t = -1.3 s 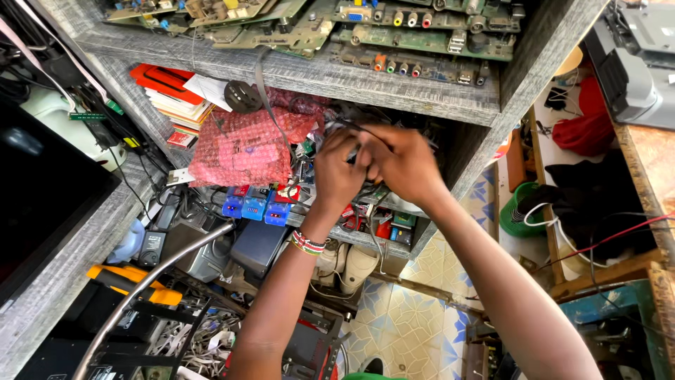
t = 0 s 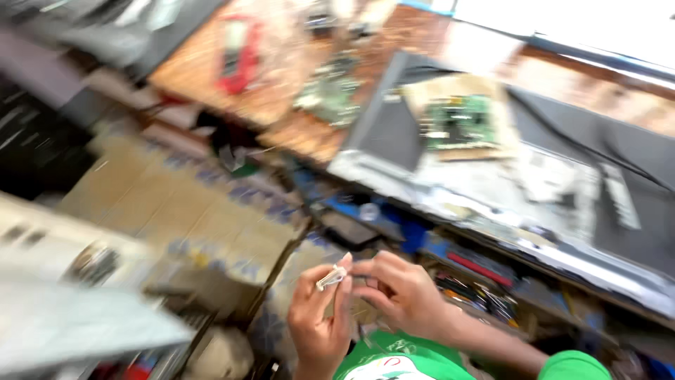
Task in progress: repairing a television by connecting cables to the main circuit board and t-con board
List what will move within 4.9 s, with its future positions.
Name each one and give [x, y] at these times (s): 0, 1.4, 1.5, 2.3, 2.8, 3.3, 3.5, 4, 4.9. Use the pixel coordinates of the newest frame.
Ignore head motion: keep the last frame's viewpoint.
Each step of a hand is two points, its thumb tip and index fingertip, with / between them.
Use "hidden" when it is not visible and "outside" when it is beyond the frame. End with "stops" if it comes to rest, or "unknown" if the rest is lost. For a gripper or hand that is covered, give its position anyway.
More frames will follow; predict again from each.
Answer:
short grey cable with white connectors: [353, 277] [556, 264] [553, 260] [567, 250] [561, 257] [578, 264] [580, 263] [566, 238] [575, 240]
long black cable with white connectors: hidden [478, 151] [478, 151] [478, 151] [478, 151] [455, 160] [471, 151] [473, 155] [485, 159]
left hand: [346, 282]/[346, 260] [553, 257]/[550, 233] [549, 251]/[551, 242] [542, 242]/[543, 251] [541, 249]/[541, 253] [510, 217]/[517, 204] [523, 206]/[524, 198] [515, 225]/[539, 212] [524, 229]/[538, 220]
right hand: [357, 289]/[348, 270] [561, 286]/[554, 279] [555, 280]/[548, 276] [565, 248]/[551, 250] [545, 262]/[541, 262] [557, 264]/[555, 264] [561, 262]/[560, 264] [549, 238]/[548, 236] [549, 242]/[545, 235]

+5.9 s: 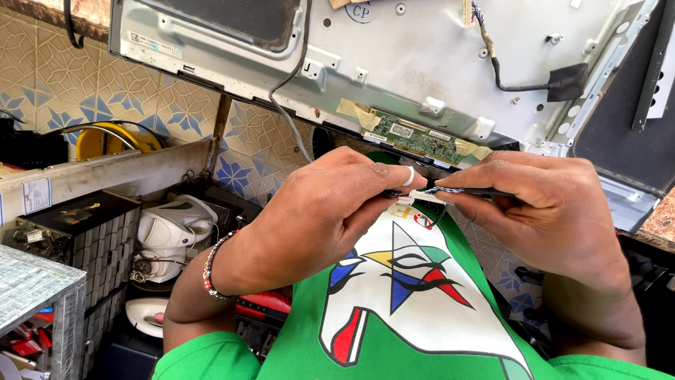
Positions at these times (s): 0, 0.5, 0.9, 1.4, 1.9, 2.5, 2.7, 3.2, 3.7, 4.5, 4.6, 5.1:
short grey cable with white connectors: [477, 191] [484, 188] [484, 187] [487, 189] [482, 189] [465, 201] [450, 217] [476, 205] [506, 205] [565, 223] [571, 217] [559, 239]
long black cable with white connectors: [272, 93] [271, 93] [272, 92] [274, 92] [273, 92] [278, 98] [274, 92] [293, 99] [298, 91] [199, 39] stops
short cable with black tape patch: [498, 85] [498, 85] [498, 85] [498, 85] [498, 85] [498, 85] [498, 85] [498, 85] [498, 85] [509, 70] [536, 83] [523, 26]
left hand: [394, 197]/[417, 178] [392, 197]/[415, 178] [392, 197]/[419, 195] [392, 196]/[424, 192] [394, 194]/[419, 177] [395, 208]/[404, 192] [400, 212]/[401, 172] [425, 184]/[370, 159] [446, 205]/[448, 171] [505, 7]/[498, 2] [518, 27]/[466, 51] [464, 26]/[471, 23]
right hand: [444, 200]/[442, 186] [453, 194]/[451, 180] [455, 189]/[440, 174] [472, 184]/[441, 175] [451, 195]/[435, 177] [423, 205]/[418, 192] [414, 221]/[412, 208] [434, 206]/[434, 198] [467, 200]/[470, 187] [516, 217]/[519, 201] [523, 209]/[526, 201] [517, 215]/[515, 203]

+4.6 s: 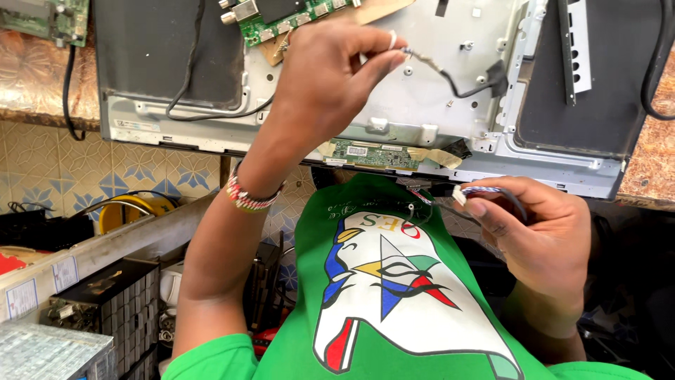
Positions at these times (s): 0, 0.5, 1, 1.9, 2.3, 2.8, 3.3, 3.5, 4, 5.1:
short grey cable with white connectors: [512, 198] [495, 221] [493, 215] [438, 228] [377, 209] [364, 208] [369, 189] [333, 179] [360, 195] [353, 190]
short cable with black tape patch: [454, 89] [435, 44] [434, 43] [423, 63] stops
left hand: [408, 53]/[374, 81] [372, 59]/[380, 55] [358, 63]/[382, 56] [392, 255]/[414, 255] [326, 233]/[360, 250] [313, 243]/[353, 260] [347, 226]/[354, 198] [314, 171]/[320, 154] [331, 169]/[331, 138] [335, 176]/[341, 135]
right hand: [469, 200]/[471, 192] [454, 207]/[451, 197] [458, 202]/[452, 194] [438, 157]/[421, 136] [433, 202]/[390, 177] [380, 217]/[371, 201] [380, 140]/[370, 131] [368, 137]/[363, 129] stops

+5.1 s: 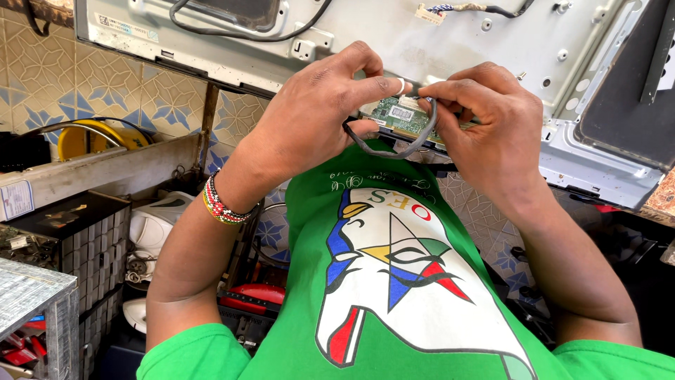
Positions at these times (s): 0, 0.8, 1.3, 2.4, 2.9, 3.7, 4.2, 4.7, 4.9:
left hand: [374, 136]/[398, 87] [371, 131]/[402, 89] [373, 131]/[403, 88] [375, 126]/[399, 99] [375, 125]/[398, 98] [376, 111]/[399, 76] [371, 84]/[400, 66] [371, 90]/[399, 71] [371, 89]/[399, 72]
right hand: [423, 96]/[424, 90] [436, 93]/[421, 88] [439, 92]/[424, 87] [436, 103]/[420, 93] [440, 99]/[422, 91] [433, 103]/[423, 87] [437, 94]/[422, 79] stops

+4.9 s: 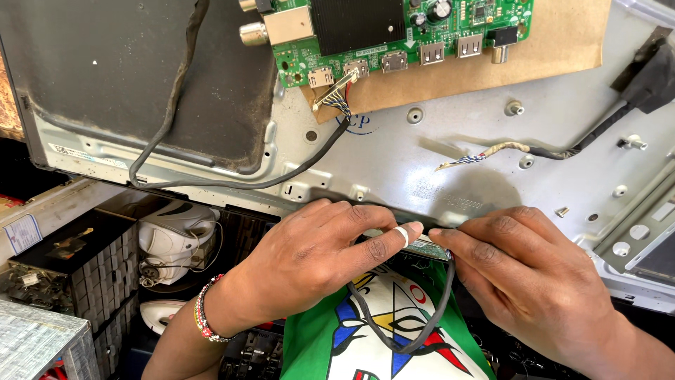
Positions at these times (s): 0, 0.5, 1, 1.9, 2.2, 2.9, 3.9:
left hand: [380, 239]/[414, 229] [379, 242]/[415, 232] [381, 238]/[411, 230] [383, 239]/[409, 226] [382, 236]/[407, 226] [373, 223]/[416, 223] [386, 231]/[421, 219]
right hand: [455, 251]/[438, 232] [454, 255]/[435, 233] [433, 254]/[436, 226] [422, 246]/[434, 231] [430, 243]/[444, 223] [446, 236]/[462, 233] [449, 238]/[466, 232]

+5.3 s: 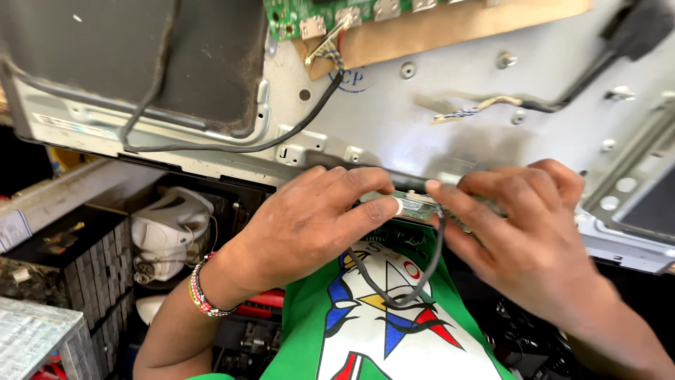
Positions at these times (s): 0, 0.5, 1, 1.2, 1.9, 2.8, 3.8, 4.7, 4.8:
short grey cable with white connectors: [399, 303] [404, 275] [372, 269] [385, 337] [341, 216] outside [354, 258] [335, 260] [347, 259]
long black cable with white connectors: [124, 141] [124, 141] [124, 141] [124, 141] [183, 116] hidden outside stops
short cable with black tape patch: [541, 107] outside outside outside outside outside outside hidden hidden
green main circuit board: [343, 11] [343, 11] [343, 11] [343, 11] outside hidden outside outside outside
brown paper envelope: [448, 26] [448, 26] [448, 26] [448, 26] [448, 26] [448, 26] outside outside outside
left hand: [373, 206]/[389, 204] [395, 308]/[360, 291] [283, 330]/[342, 234] [302, 303]/[313, 234] [330, 47]/outside [311, 328]/[333, 241] [289, 93]/[307, 58] [244, 93]/[289, 63] [250, 85]/[295, 53]
right hand: [440, 216]/[436, 184] outside outside outside outside unknown

